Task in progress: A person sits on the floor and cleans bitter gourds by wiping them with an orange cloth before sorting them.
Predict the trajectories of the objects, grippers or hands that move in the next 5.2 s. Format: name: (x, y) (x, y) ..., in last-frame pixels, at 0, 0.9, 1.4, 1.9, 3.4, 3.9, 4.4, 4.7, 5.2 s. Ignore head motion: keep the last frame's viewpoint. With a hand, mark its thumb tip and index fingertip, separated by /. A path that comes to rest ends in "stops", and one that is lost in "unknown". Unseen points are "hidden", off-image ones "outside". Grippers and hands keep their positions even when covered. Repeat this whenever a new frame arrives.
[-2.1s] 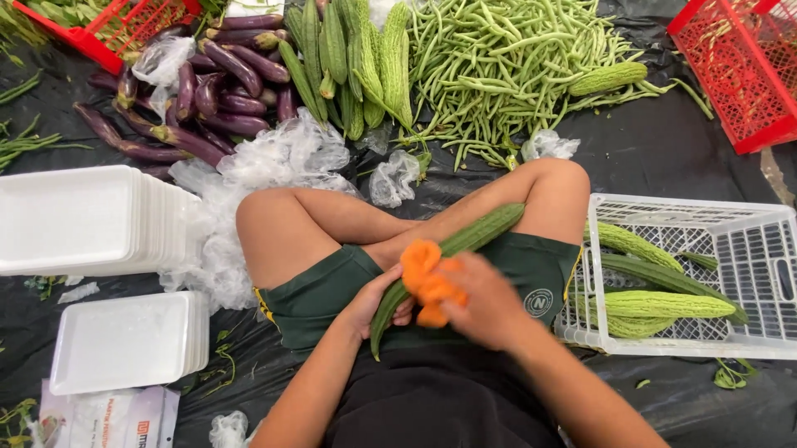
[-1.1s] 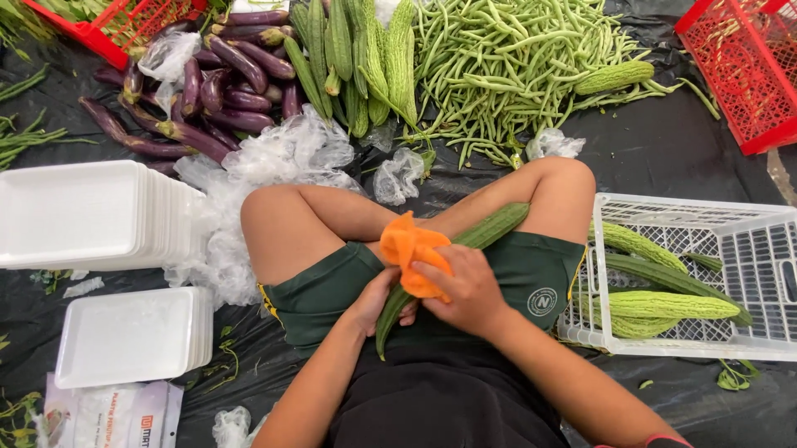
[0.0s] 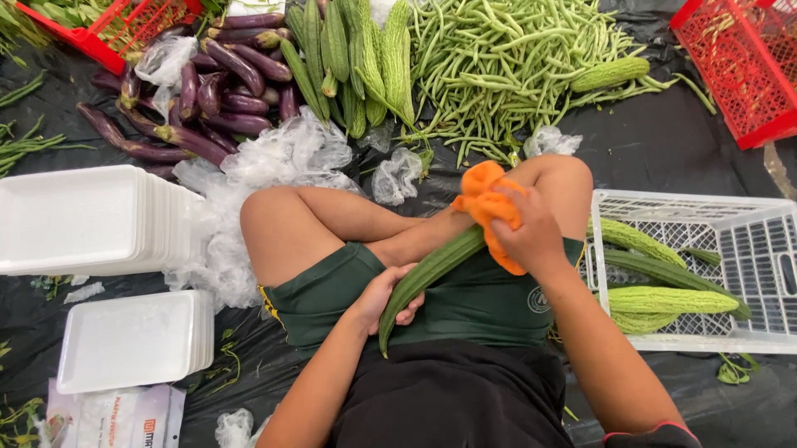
orange cloth: (491, 209) (503, 209) (415, 253) (486, 217) (473, 221) (443, 247) (451, 243) (460, 229) (479, 223)
left hand: (407, 269)/(429, 264) (414, 275)/(432, 260) (404, 271)/(424, 278) (409, 272)/(428, 262) (416, 269)/(430, 285) (413, 265)/(427, 267) stops
right hand: (497, 220)/(495, 188) (510, 218)/(507, 189) (415, 283)/(411, 250) (484, 234)/(490, 202) (475, 246)/(476, 208) (444, 283)/(441, 246) (457, 258)/(453, 219) (461, 248)/(463, 209) (485, 231)/(482, 196)

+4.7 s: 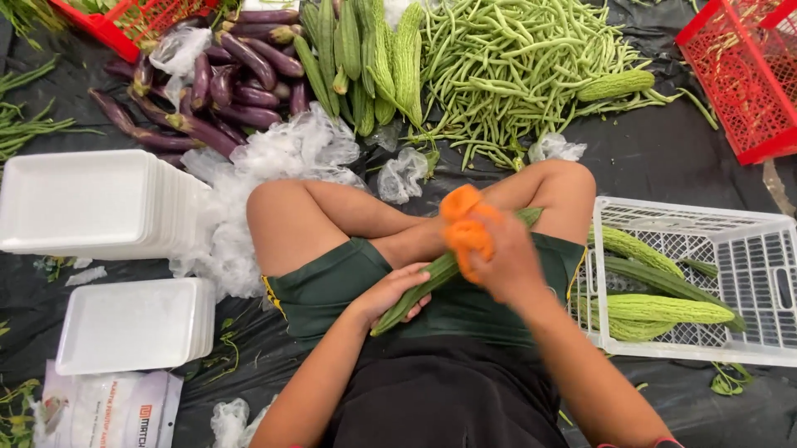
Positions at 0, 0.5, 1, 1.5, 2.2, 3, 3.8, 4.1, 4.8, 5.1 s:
orange cloth: (466, 230) (484, 225) (492, 216) (453, 248) (432, 258) (422, 264) (450, 244) (489, 220) (477, 231) (455, 234)
left hand: (425, 273)/(435, 265) (423, 273)/(434, 266) (425, 277)/(437, 273) (424, 275)/(433, 271) (419, 270)/(426, 266) (414, 274)/(427, 282) (414, 267)/(428, 272) (421, 268)/(432, 266) stops
right hand: (465, 249)/(470, 211) (491, 234)/(489, 199) (496, 228)/(500, 191) (463, 272)/(456, 233) (438, 285)/(427, 256) (425, 301)/(416, 272) (449, 277)/(447, 243) (491, 230)/(494, 197) (483, 250)/(482, 213) (454, 261)/(452, 229)

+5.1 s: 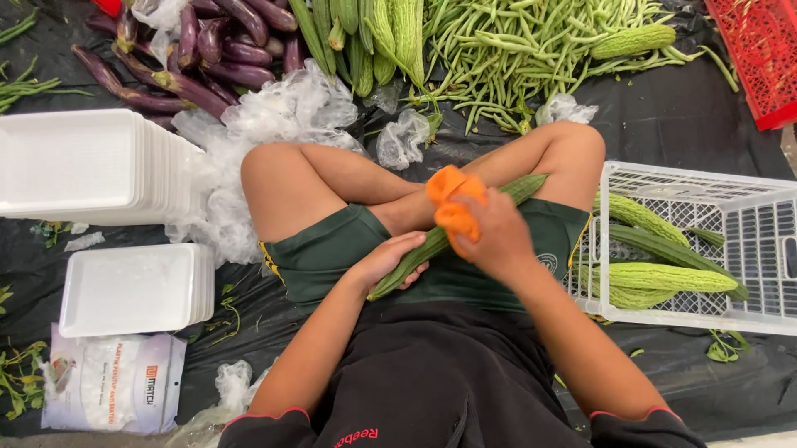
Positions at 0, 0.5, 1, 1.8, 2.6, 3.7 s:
orange cloth: (456, 204) (471, 194) (474, 200) (484, 192) (492, 193) (423, 226)
left hand: (421, 235)/(430, 233) (422, 237)/(433, 236) (423, 237)/(433, 235) (424, 238)/(431, 236) (423, 242)/(429, 238) (417, 241)/(428, 252)
right hand: (454, 232)/(453, 199) (470, 221)/(473, 186) (479, 219)/(480, 181) (488, 208)/(490, 174) (500, 204)/(502, 168) (427, 258)/(422, 215)

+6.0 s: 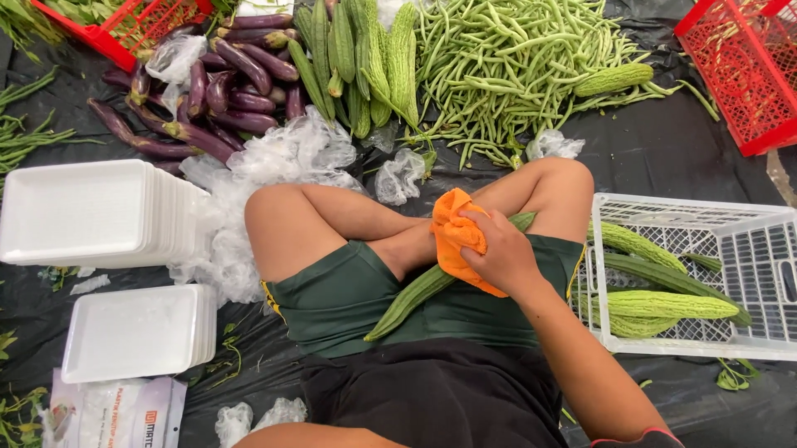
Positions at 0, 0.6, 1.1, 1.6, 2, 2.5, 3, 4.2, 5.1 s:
long dark green gourd: (441, 274) (441, 274) (441, 269) (442, 260) (431, 260) stops
orange cloth: (460, 236) (460, 237) (441, 249) (466, 215) (449, 230) (412, 256) (452, 213) (430, 254) (434, 246)
right hand: (466, 250)/(461, 214) (464, 252)/(462, 216) (444, 276)/(443, 237) (463, 242)/(469, 205) (459, 246)/(458, 211) (421, 292)/(412, 260) (449, 238)/(460, 204) (434, 271)/(438, 241) (432, 280)/(434, 246)

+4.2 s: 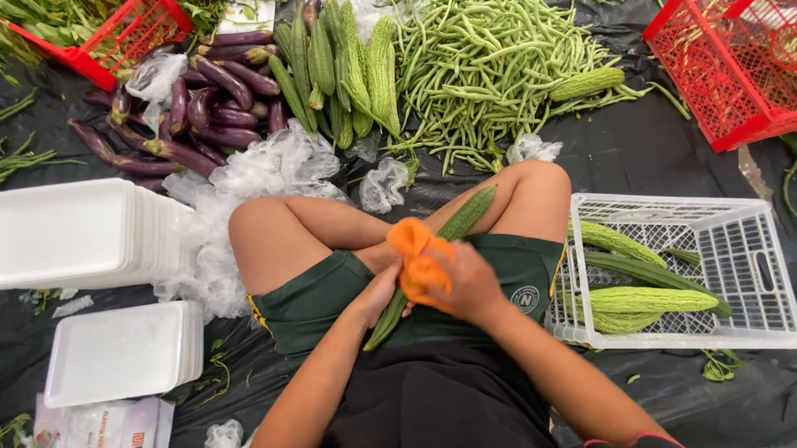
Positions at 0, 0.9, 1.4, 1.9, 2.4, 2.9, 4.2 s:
orange cloth: (420, 260) (423, 252) (453, 217) (451, 223) (421, 268) (416, 272) (473, 237)
left hand: (402, 258)/(422, 278) (403, 253)/(423, 273) (407, 256)/(421, 265) (398, 245)/(429, 265) (391, 245)/(423, 263) (395, 250)/(421, 265) (401, 261)/(417, 252)
right hand: (424, 277)/(427, 248) (422, 286)/(423, 252) (449, 243)/(460, 202) (451, 243)/(461, 206) (425, 291)/(426, 255) (420, 299)/(422, 265) (471, 245)/(474, 216)

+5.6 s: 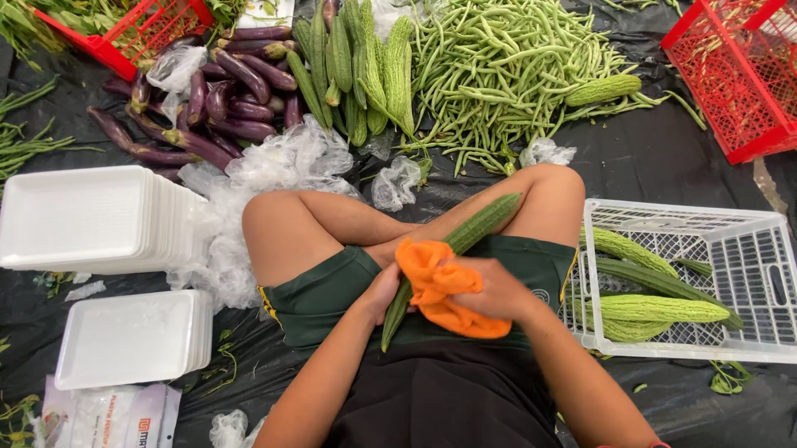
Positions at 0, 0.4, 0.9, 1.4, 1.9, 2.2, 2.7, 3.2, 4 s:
long dark green gourd: (440, 253) (434, 258) (430, 256) (444, 249) (434, 256) (443, 249) (436, 250) (426, 241) (435, 252)
orange cloth: (442, 286) (468, 252) (461, 251) (420, 283) (470, 246) (426, 286) (478, 239) (447, 262) (486, 228)
left hand: (412, 257)/(424, 273) (411, 254)/(431, 260) (412, 251)/(430, 258) (414, 250)/(422, 260) (417, 252)/(428, 259) (405, 246)/(425, 258) (404, 240)/(430, 252) (393, 243)/(418, 258) (400, 249)/(434, 267)
right hand: (456, 293)/(440, 265) (470, 258)/(476, 223) (462, 257)/(475, 222) (429, 301)/(421, 268) (468, 252)/(470, 229) (431, 294)/(422, 266) (478, 241)/(480, 216) (452, 270)/(448, 242) (490, 234)/(499, 209)

